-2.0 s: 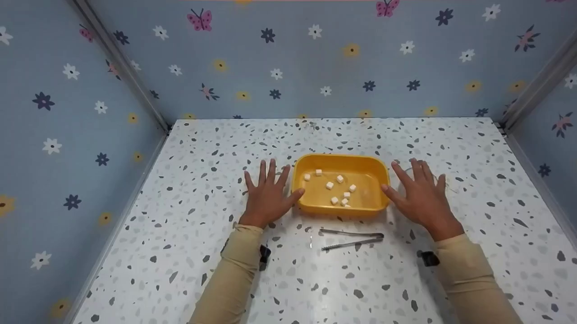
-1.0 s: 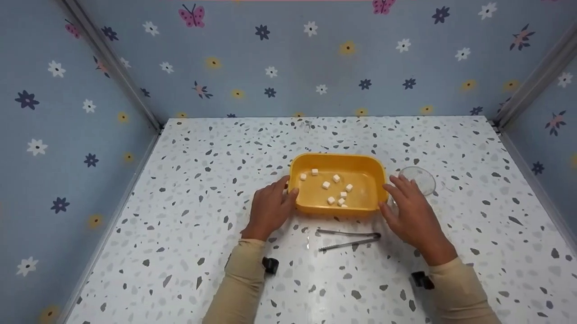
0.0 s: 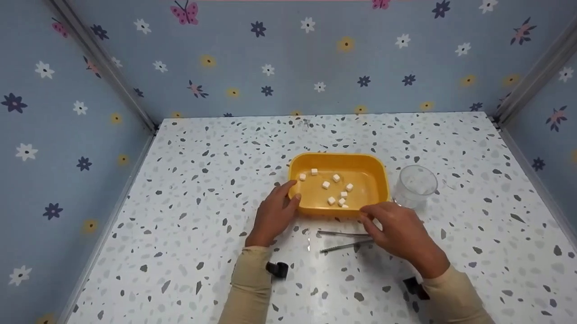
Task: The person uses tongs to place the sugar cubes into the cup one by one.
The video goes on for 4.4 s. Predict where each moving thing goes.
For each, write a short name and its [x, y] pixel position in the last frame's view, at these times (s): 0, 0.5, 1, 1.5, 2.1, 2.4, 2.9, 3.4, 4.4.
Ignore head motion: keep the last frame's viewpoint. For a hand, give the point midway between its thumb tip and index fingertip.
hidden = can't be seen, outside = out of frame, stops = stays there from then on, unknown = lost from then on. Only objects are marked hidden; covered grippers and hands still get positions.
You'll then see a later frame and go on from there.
metal tongs: [349, 239] [349, 239] [345, 239] [345, 239] [350, 235] [354, 228] [352, 194] [358, 187] [362, 189]
right hand: [354, 213] [343, 226] [349, 233] [347, 236] [355, 237] [358, 230] [359, 202] [361, 191] [366, 193]

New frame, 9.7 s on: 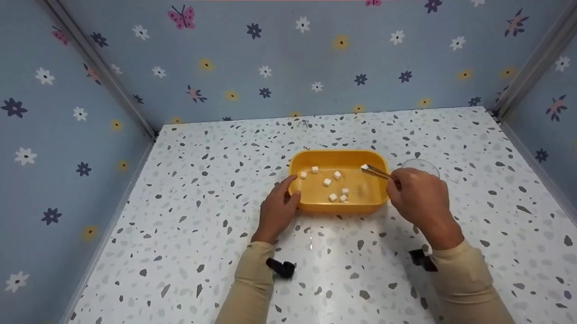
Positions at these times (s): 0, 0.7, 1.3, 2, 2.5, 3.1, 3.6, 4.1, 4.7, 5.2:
metal tongs: [380, 174] [412, 165] [426, 166] [424, 178] [422, 178] [421, 177] [423, 173] [422, 164] [400, 168] [386, 174]
white sugar cube: [364, 167] [395, 156] [411, 159] [412, 174] hidden hidden hidden hidden hidden hidden
right hand: [385, 177] [418, 168] [438, 173] [433, 185] [429, 185] [433, 186] [444, 184] [431, 173] [407, 171] [392, 176]

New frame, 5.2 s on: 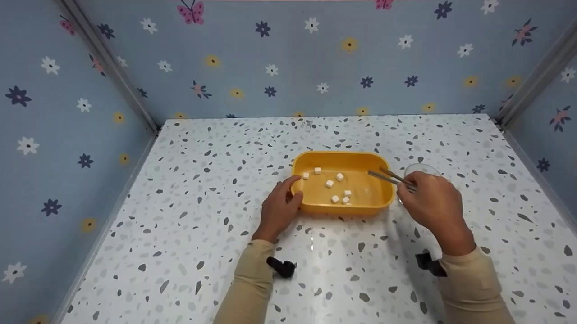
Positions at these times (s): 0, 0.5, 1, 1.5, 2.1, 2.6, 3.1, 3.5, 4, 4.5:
metal tongs: [390, 177] [378, 183] [369, 192] [364, 194] stops
right hand: [396, 180] [383, 186] [374, 195] [369, 197] stops

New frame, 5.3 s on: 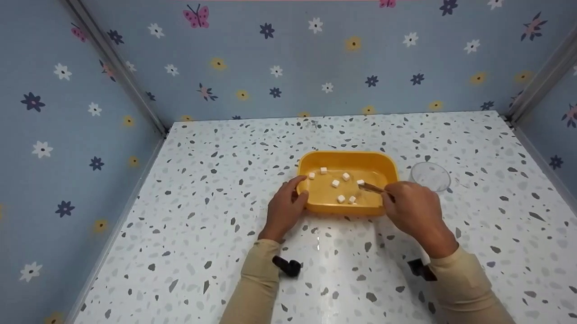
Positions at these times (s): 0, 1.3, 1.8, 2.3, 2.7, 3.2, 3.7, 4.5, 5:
metal tongs: [375, 189] [383, 180] [397, 174] [417, 170] [430, 169] [437, 171] [442, 175] [438, 181] [437, 183]
white sugar cube: [361, 183] [366, 171] [380, 164] [398, 158] [412, 159] [419, 160] [425, 166] [423, 174] [422, 176]
right hand: [381, 193] [386, 183] [402, 177] [420, 173] [436, 174] [444, 174] [450, 177] [445, 185] [443, 186]

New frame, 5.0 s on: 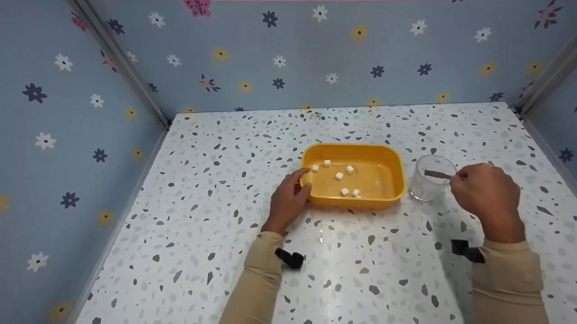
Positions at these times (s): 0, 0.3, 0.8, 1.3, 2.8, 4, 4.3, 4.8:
metal tongs: [444, 176] [443, 175] [445, 175] [445, 174] [442, 167] [428, 165] [422, 165] [413, 168]
right hand: [449, 179] [449, 180] [454, 182] [456, 183] [451, 172] [435, 168] [429, 169] [419, 170]

